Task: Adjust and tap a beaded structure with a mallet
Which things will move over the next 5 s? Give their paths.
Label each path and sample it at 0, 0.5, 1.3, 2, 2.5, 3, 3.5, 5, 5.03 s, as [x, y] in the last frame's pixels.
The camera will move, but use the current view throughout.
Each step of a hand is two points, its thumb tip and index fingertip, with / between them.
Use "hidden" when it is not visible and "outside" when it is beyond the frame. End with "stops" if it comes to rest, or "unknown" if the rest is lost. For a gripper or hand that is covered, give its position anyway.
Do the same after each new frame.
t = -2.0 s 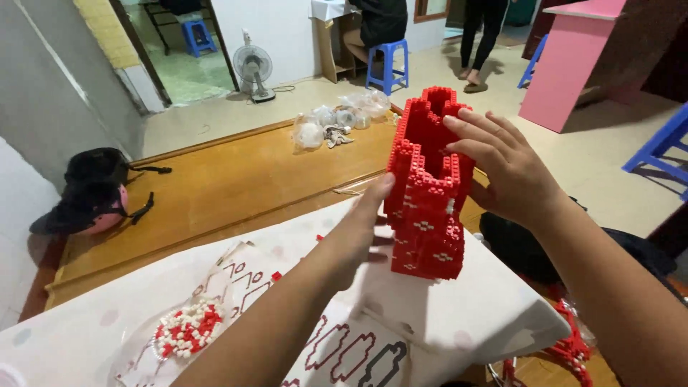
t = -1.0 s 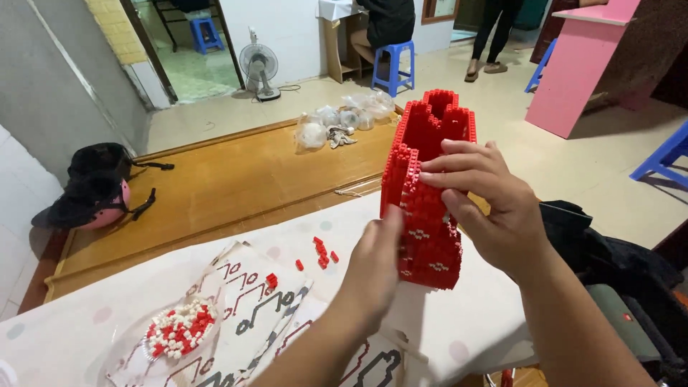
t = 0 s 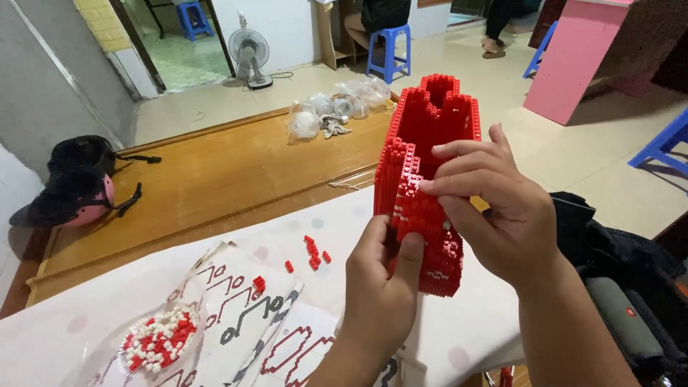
red beaded shirt-shaped structure: [426, 185] [425, 192] [409, 183] [401, 190] [399, 192] [400, 194] [407, 195] [428, 190] [427, 190]
left hand: [417, 230]/[420, 236] [336, 175]/[352, 164] [476, 279]/[400, 198] [371, 180]/[375, 126] [373, 181]/[374, 129] [372, 187]/[390, 133] [378, 191]/[388, 135] [468, 195]/[463, 151] [468, 193]/[464, 150]
right hand: [442, 192]/[429, 193] [450, 196]/[473, 129] [538, 168]/[467, 128] [434, 199]/[429, 149] [436, 195]/[427, 154] [444, 197]/[436, 150] [455, 204]/[442, 146] [474, 213]/[488, 172] [474, 212]/[488, 172]

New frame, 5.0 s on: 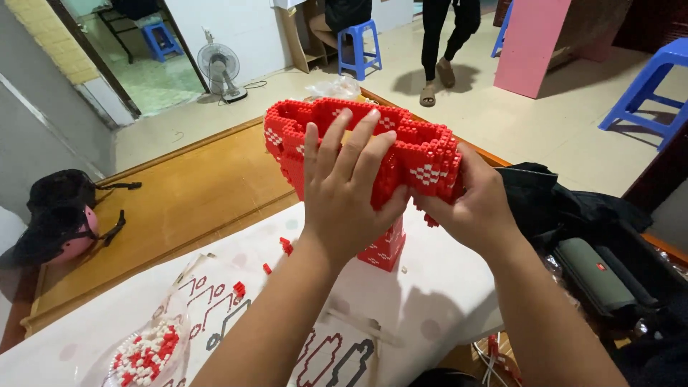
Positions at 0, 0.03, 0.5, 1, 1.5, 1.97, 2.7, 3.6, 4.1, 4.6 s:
red beaded shirt-shaped structure: [368, 177] [367, 178] [364, 176] [360, 182] [352, 186] [347, 184] [356, 179] [358, 179] [362, 181] [363, 183]
left hand: [404, 177]/[390, 138] [403, 175]/[390, 137] [404, 177]/[380, 133] [405, 195]/[382, 129] [361, 150]/[370, 149] [349, 199]/[320, 120] [342, 178]/[328, 141] [355, 183]/[337, 144] stops
right hand: [414, 193]/[423, 154] [414, 192]/[422, 154] [413, 198]/[429, 139] [403, 201]/[427, 148] [402, 165]/[385, 129] [373, 183]/[366, 143] [393, 170]/[386, 130] [378, 172]/[368, 135] [390, 174]/[391, 139] [398, 177]/[382, 136]

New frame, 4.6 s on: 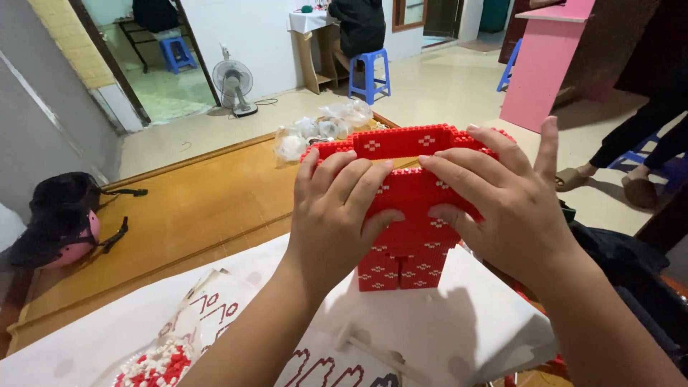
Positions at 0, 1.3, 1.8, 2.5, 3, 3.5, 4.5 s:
red beaded shirt-shaped structure: [404, 206] [416, 218] [416, 218] [414, 206] stops
small pale wooden mallet: [372, 352] [372, 352] [409, 347] [522, 166] [580, 117] [596, 114] [501, 168]
left hand: [397, 201]/[384, 166] outside outside [426, 214]/[399, 115] [420, 221]/[396, 128] [422, 221]/[397, 124] [442, 207]/[431, 199]
right hand: [438, 202]/[427, 160] [371, 346]/[376, 324] [403, 352]/[408, 349] [571, 206]/[590, 229] [569, 181]/[588, 200] [577, 179]/[596, 199] [581, 181]/[578, 203]

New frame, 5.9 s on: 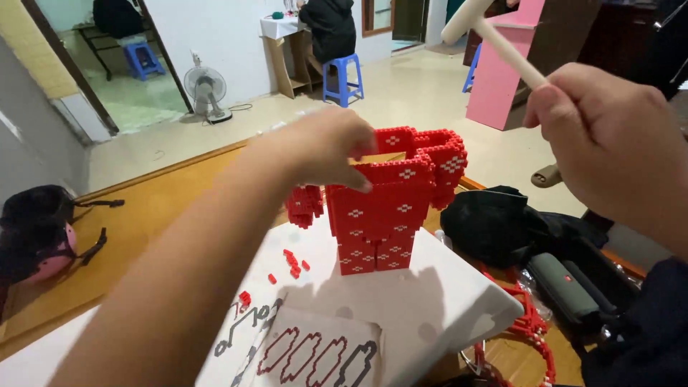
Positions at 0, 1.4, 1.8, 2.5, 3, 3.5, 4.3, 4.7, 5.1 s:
red beaded shirt-shaped structure: [376, 199] [369, 211] [366, 213] [368, 209] [369, 209] [373, 210] [370, 207] [368, 210] [365, 207]
small pale wooden mallet: [497, 43] [480, 158] [544, 74] [468, 148] [466, 144] [593, 59] [575, 123] [576, 106] [508, 159]
left hand: [367, 193]/[367, 165] [350, 213]/[351, 200] [402, 227]/[382, 204] [426, 226]/[393, 184] [428, 222]/[396, 182] [425, 224]/[395, 188] [426, 218]/[418, 180] [426, 218]/[418, 179] [399, 230]/[394, 188]
right hand: [555, 90]/[537, 124] [531, 189]/[536, 210] [571, 155]/[550, 175] [525, 190]/[529, 210] [544, 177]/[549, 199] [588, 167]/[552, 184] [563, 217]/[564, 226] [574, 195]/[570, 220] [558, 201]/[551, 230]

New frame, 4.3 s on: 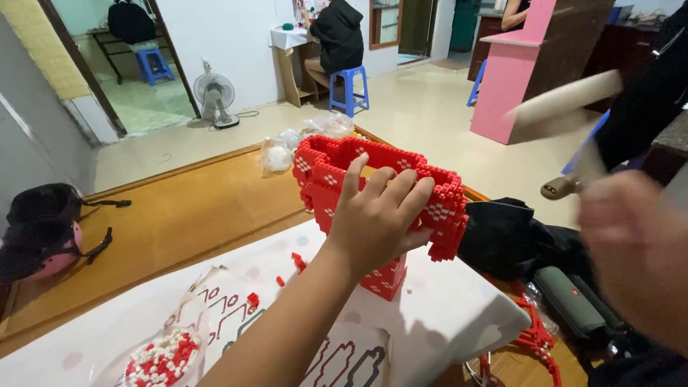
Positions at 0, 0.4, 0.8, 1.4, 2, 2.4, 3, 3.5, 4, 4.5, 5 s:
red beaded shirt-shaped structure: [378, 211] [376, 214] [373, 210] [368, 214] [367, 210] [369, 213] [369, 213] [370, 214] [371, 210] [372, 206] [364, 212]
small pale wooden mallet: [578, 134] [579, 118] [513, 167] [442, 191] [515, 119] [468, 164] [464, 184] [588, 119] [535, 138] [532, 154] [462, 241]
left hand: [433, 223]/[426, 185] [432, 223]/[426, 184] [406, 234]/[402, 192] [406, 260]/[397, 197] [403, 270]/[400, 193] [400, 262]/[398, 201] [401, 258]/[396, 199] [402, 262]/[397, 202] [403, 262]/[398, 203] [408, 267]/[382, 188] [407, 290]/[379, 259]
right hand: [567, 226]/[568, 234] [578, 203]/[574, 228] [562, 208]/[555, 237] [521, 231]/[515, 243] [533, 208]/[531, 234] [530, 254]/[511, 246] [529, 234]/[522, 252] [542, 227]/[537, 232] [564, 228]/[578, 248] [536, 210]/[511, 232] [417, 284]/[437, 288]

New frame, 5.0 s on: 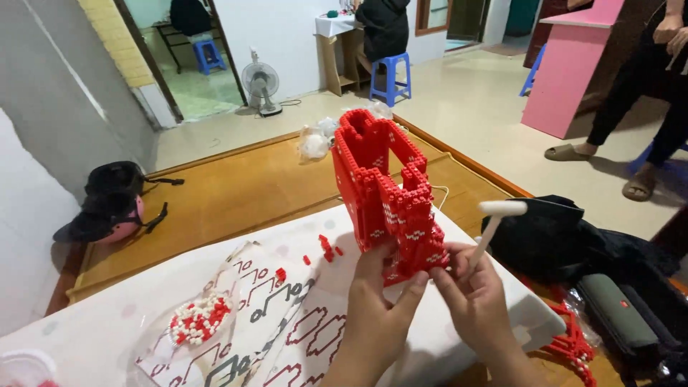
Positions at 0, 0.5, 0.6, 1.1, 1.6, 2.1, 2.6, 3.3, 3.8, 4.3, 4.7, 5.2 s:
red beaded shirt-shaped structure: [389, 196] [372, 204] stops
small pale wooden mallet: [489, 231] [446, 241] [443, 237] [457, 230] [459, 233] [460, 232] [468, 241] [457, 232] [462, 245] [458, 241] stops
left hand: [422, 273]/[398, 241] [398, 258]/[380, 237] [397, 259]/[379, 237] [387, 267]/[377, 246] [350, 276]/[333, 215] [334, 232]/[345, 190] [345, 224]/[354, 199] [338, 224]/[349, 198] [316, 302]/[319, 281] [327, 346]/[326, 330] [327, 351]/[325, 336] [332, 314]/[311, 277]
right hand: [438, 271]/[458, 277] [408, 282]/[432, 294] [408, 283]/[433, 292] [397, 282]/[427, 280] [396, 285]/[427, 276] [391, 285]/[421, 276] [392, 280]/[419, 277] [383, 285]/[417, 278] [413, 279]/[433, 284] [445, 257]/[441, 276] [440, 262]/[435, 280] [441, 259]/[430, 276]

